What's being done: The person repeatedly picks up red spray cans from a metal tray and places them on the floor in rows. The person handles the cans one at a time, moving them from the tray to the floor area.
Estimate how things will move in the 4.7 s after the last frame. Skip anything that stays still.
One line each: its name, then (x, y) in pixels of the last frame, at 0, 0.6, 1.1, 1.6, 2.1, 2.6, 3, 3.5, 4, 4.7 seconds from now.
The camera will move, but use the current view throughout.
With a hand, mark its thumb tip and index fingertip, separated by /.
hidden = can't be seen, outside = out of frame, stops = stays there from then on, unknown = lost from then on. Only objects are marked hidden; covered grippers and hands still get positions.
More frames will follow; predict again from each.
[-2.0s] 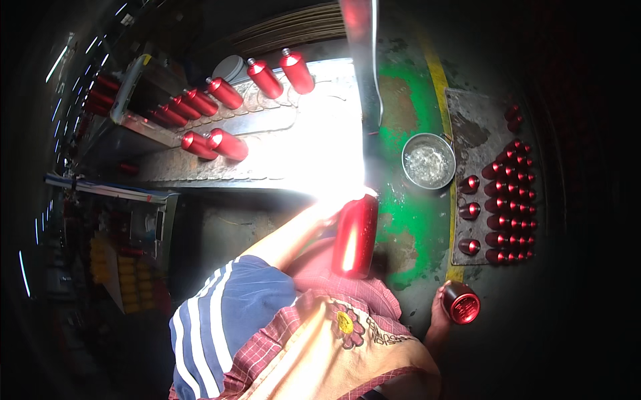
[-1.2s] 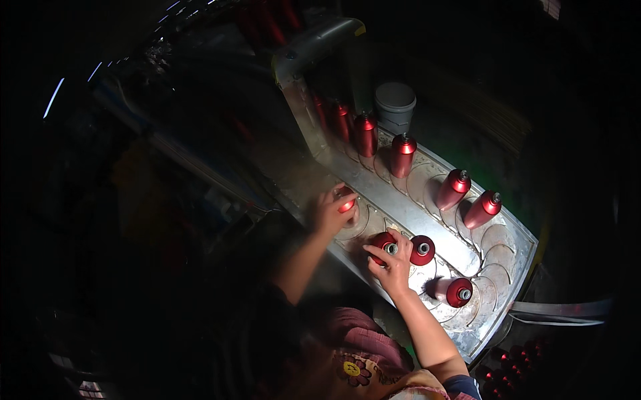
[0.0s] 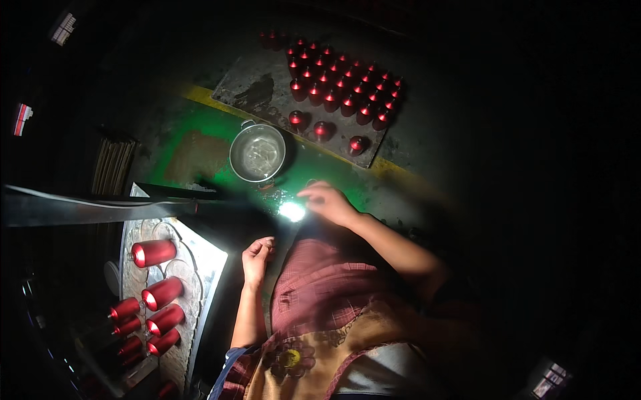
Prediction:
red metal bottle: (348, 105) (348, 105) (346, 111) (346, 106) (275, 157) (208, 161) (191, 161) (238, 280) (216, 351) (154, 346)
red metal bottle: (382, 119) (382, 119) (386, 122) (393, 123) (345, 124) (254, 129) (259, 132) (310, 207) (215, 273) (155, 266)
left hand: (268, 243)/(272, 240) (342, 112)/(347, 101) (354, 113)/(358, 105) (351, 109)/(353, 100) (244, 138)/(260, 135) (216, 146)/(229, 137) (202, 145)/(215, 136) (211, 257)/(227, 248) (192, 345)/(195, 335) (165, 339)/(155, 338)
right hand: (307, 208)/(298, 199) (383, 142)/(386, 126) (380, 129)/(379, 117) (394, 126)/(394, 116) (358, 104)/(346, 107) (248, 121)/(241, 126) (244, 117)/(238, 123) (305, 179)/(285, 182) (201, 246)/(199, 235) (170, 262)/(155, 261)

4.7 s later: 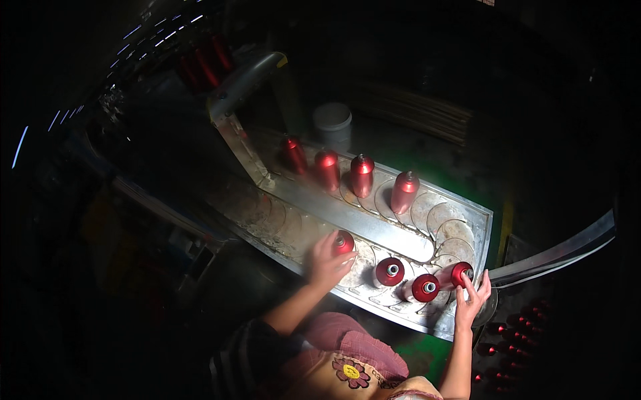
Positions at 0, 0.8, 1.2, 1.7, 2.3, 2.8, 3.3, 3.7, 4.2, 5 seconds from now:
red metal bottle: (342, 245) (463, 321) hidden hidden hidden hidden hidden hidden hidden hidden
red metal bottle: (459, 275) (511, 273) hidden hidden hidden hidden hidden hidden hidden hidden
red metal bottle: (511, 346) (511, 346) (511, 346) (511, 346) (512, 344) (492, 334) (481, 295) (474, 297) (482, 358) (486, 361)
red metal bottle: (500, 374) (500, 374) (500, 374) (500, 374) (501, 373) (510, 368) (510, 323) (505, 331) (503, 385) (489, 383)
left hand: (349, 260)/(355, 249) (480, 361)/(482, 361) (504, 350)/(503, 351) (506, 355)/(510, 354) (507, 351)/(513, 351) (505, 314)/(499, 315) (483, 297)/(488, 298) (476, 301)/(481, 302) (490, 347)/(490, 344) (484, 367)/(489, 369)
right hand: (460, 291)/(465, 277) (493, 393)/(499, 387) outside (493, 377)/(503, 372) (495, 374)/(502, 369) (514, 372)/(513, 367) (511, 320)/(507, 314) (508, 323)/(504, 315) (503, 391)/(508, 390) (487, 381)/(492, 378)

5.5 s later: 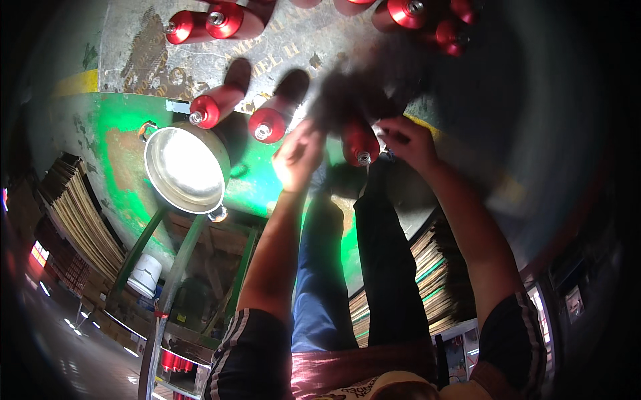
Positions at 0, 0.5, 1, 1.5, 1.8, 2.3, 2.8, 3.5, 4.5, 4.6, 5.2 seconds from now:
red metal bottle: hidden hidden hidden hidden outside (185, 378) (183, 373) (183, 373) hidden hidden hidden
red metal bottle: (393, 159) (391, 204) (354, 339) outside outside (176, 373) (162, 369) (162, 369) hidden hidden hidden
red metal bottle: (270, 122) (271, 138) (250, 395) outside (236, 395) (166, 366) (176, 371) (176, 371) hidden hidden hidden
red metal bottle: (361, 142) (363, 156) (364, 380) (296, 395) (248, 398) (162, 372) (169, 370) (169, 370) hidden hidden hidden
left hand: (317, 138)/(309, 121) (268, 171)/(266, 160) (259, 395)/(253, 393) outside/(248, 397) (237, 392)/(233, 392) (164, 360)/(161, 358) (163, 356)/(161, 353) (228, 389)/(234, 384) (311, 20)/outside (316, 19)/outside (322, 2)/outside
right hand: (376, 139)/(376, 121) (376, 198)/(372, 183) (371, 388)/(371, 385) (309, 397)/(301, 394) (258, 399)/(250, 396) (161, 365)/(157, 362) (145, 360)/(139, 358) outside (427, 95)/(445, 67) (425, 83)/(442, 55) (446, 51)/(458, 33)

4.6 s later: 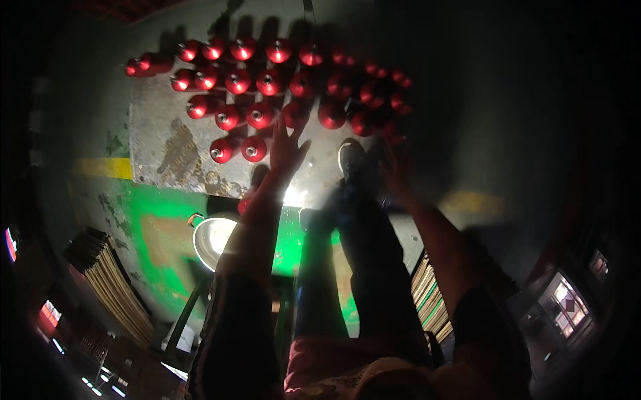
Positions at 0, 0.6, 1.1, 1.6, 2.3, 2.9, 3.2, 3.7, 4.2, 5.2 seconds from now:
red metal bottle: (294, 114) (294, 117) (244, 282) (213, 319) (232, 298) (284, 179) stops
red metal bottle: (394, 130) (393, 130) (324, 260) (247, 323) (287, 261) (323, 170) stops
red metal bottle: (253, 149) (253, 149) (253, 149) (253, 149) (253, 149) (253, 149) (253, 149) (247, 159) (218, 293) (262, 260)
red metal bottle: (363, 122) (363, 122) (363, 122) (363, 122) (363, 122) (363, 122) (363, 122) (370, 137) (266, 297) (300, 223)
left hand: (309, 146)/(302, 123) (309, 127)/(310, 114) (206, 277)/(213, 261) (206, 301)/(210, 293) (219, 285)/(223, 271) (298, 192)/(297, 182) (269, 170)/(264, 157) (251, 174)/(245, 162) (207, 275)/(216, 264) (243, 254)/(242, 240)
right hand: (381, 165)/(388, 144) (393, 136)/(399, 120) (343, 250)/(337, 230) (231, 303)/(227, 304) (293, 241)/(287, 229) (323, 186)/(315, 176) (357, 146)/(360, 126) (382, 146)/(384, 128) (269, 270)/(258, 267) (309, 230)/(298, 219)

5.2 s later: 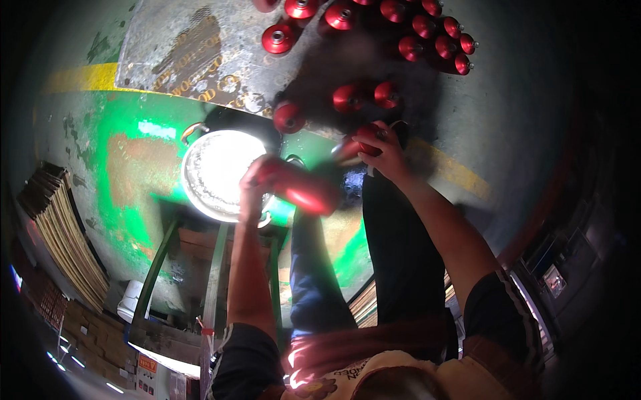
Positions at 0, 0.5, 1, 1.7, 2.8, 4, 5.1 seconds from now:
red metal bottle: (348, 98) (348, 98) (345, 97) (369, 250) outside outside outside
red metal bottle: (387, 95) (387, 95) (384, 94) (470, 248) outside outside outside
red metal bottle: (298, 187) (329, 131) (326, 127) hidden outside (200, 399) (200, 399)
red metal bottle: (363, 143) (383, 134) (385, 132) hidden outside outside outside
left hand: (275, 175)/(273, 158) (339, 145)/(348, 138) (345, 117)/(341, 104) (340, 276)/(345, 264) outside outside outside
right hand: (362, 156)/(357, 139) (378, 147)/(374, 139) (373, 115)/(382, 101) (462, 272)/(469, 260) outside outside (414, 366)/(411, 366)

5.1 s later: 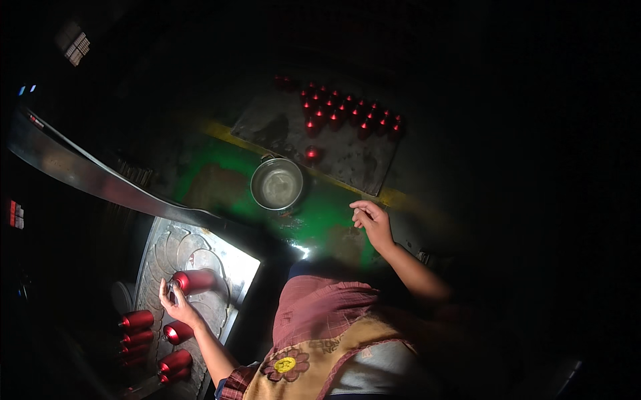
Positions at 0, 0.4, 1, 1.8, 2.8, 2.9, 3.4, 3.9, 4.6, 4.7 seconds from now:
red metal bottle: (335, 120) (335, 120) (335, 120) (322, 141) (242, 179) (249, 171) (330, 117) (346, 112) (346, 112) hidden
red metal bottle: (365, 130) (365, 130) (365, 130) (363, 140) (285, 165) (313, 157) (359, 128) stops
red metal bottle: (351, 111) (351, 111) (351, 111) (351, 111) (351, 111) (351, 111) (351, 111) (351, 111) (347, 114) (334, 121)
red metal bottle: (192, 281) (186, 246) hidden hidden hidden hidden hidden hidden hidden hidden
left hand: (177, 284)/(168, 278) (284, 180)/(286, 178) (339, 132)/(341, 122) (305, 140)/(304, 138) (247, 188)/(252, 179) (251, 179)/(257, 170) (334, 134)/(333, 128) (345, 132)/(345, 126) (346, 117)/(349, 109) (328, 117)/(327, 109)
right hand: (355, 213)/(350, 207) (372, 171)/(371, 162) (370, 141)/(366, 127) (372, 138)/(367, 134) (288, 157)/(280, 166) (319, 146)/(312, 152) (358, 138)/(355, 131) (376, 133)/(378, 124) (389, 125)/(388, 115) (389, 125)/(388, 116)

